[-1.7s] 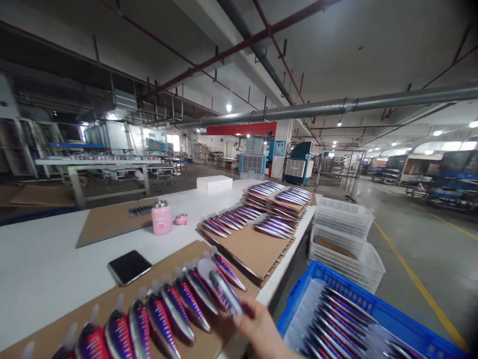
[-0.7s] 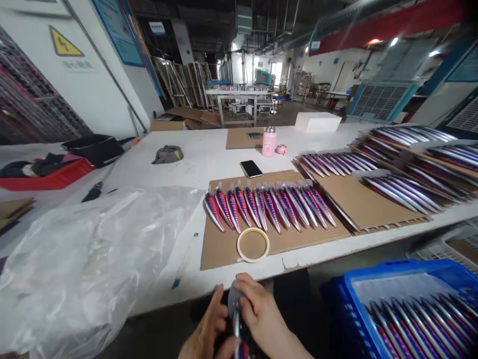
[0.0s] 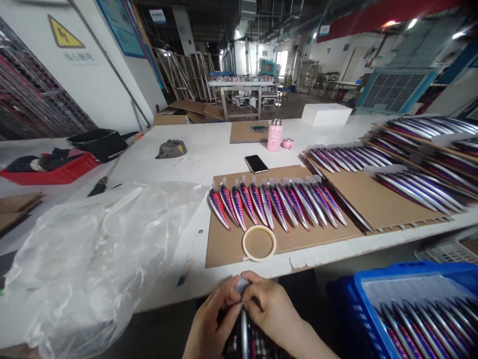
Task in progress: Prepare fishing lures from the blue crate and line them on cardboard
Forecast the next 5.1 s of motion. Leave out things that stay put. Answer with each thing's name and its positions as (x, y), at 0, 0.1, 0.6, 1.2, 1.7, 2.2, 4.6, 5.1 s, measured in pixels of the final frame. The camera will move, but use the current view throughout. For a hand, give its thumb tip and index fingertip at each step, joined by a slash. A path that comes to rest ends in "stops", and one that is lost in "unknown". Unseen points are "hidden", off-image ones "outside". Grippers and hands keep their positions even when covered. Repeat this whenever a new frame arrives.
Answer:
purple and silver fishing lure: (244, 327) (245, 327) (245, 328) (243, 329) (247, 329) (247, 329) (253, 197) (253, 197)
roll of masking tape: (259, 242) (259, 242) (259, 242) (259, 242) (259, 242) (259, 242) (255, 242) (260, 273)
left hand: (235, 305)/(240, 284) (235, 307)/(240, 303) (236, 307)/(240, 294) (234, 301)/(240, 305) stops
right hand: (251, 301)/(241, 307) (252, 302)/(242, 306) (252, 299)/(240, 305) (253, 300)/(243, 306) (250, 301)/(243, 307) (251, 301)/(244, 305) (256, 248)/(246, 242) (259, 300)/(250, 297)

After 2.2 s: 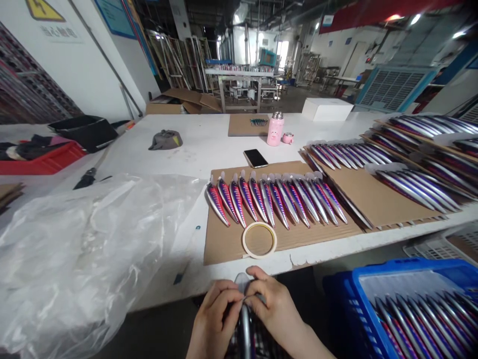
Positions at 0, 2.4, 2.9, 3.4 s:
purple and silver fishing lure: (246, 326) (252, 193) stops
roll of masking tape: (259, 239) (255, 239) (261, 271) (291, 285)
right hand: (251, 298)/(244, 303) (257, 246)/(247, 239) (260, 299)/(251, 295) (281, 290)/(271, 299)

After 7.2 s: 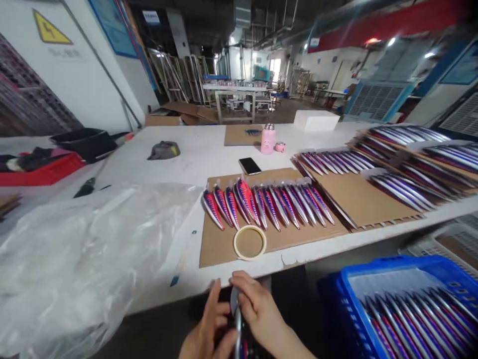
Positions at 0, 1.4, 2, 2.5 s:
left hand: (226, 318)/(215, 282) (230, 301)/(236, 296) (228, 297)/(236, 297) (231, 299)/(236, 301)
right hand: (244, 298)/(229, 282) (246, 298)/(237, 305) stops

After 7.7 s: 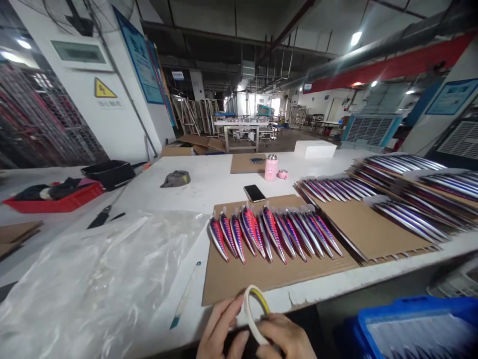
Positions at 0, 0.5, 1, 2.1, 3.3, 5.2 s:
roll of masking tape: (258, 314) (278, 332) (292, 338) (261, 273) hidden (260, 276)
right hand: (258, 339)/(259, 349) (276, 356)/(265, 341) (286, 357)/outside (244, 290)/(247, 288) (391, 215)/(408, 209) unknown

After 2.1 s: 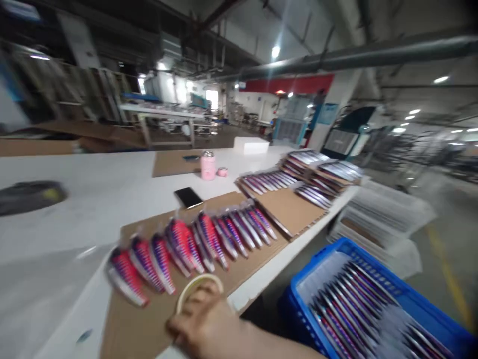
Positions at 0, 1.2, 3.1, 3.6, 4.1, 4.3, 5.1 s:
right hand: (176, 334)/(180, 327) (308, 197)/(316, 190) unknown

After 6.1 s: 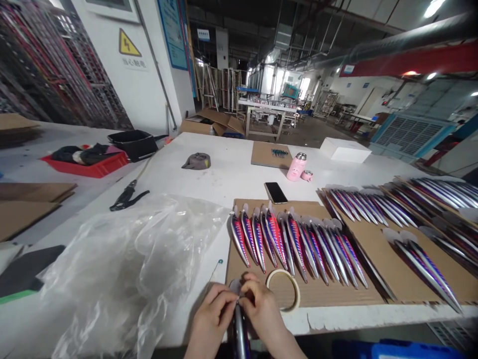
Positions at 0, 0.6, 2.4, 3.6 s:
roll of masking tape: (282, 290) (282, 290) (284, 291) (279, 309)
purple and silver fishing lure: (240, 328) (239, 329) (315, 245) (315, 245)
left hand: (233, 301)/(237, 304) (232, 301)/(235, 306) (228, 299)/(233, 292) (252, 332)/(252, 311)
right hand: (248, 300)/(238, 292) (245, 295)/(238, 305) (295, 277)/(285, 264) (279, 327)/(272, 334)

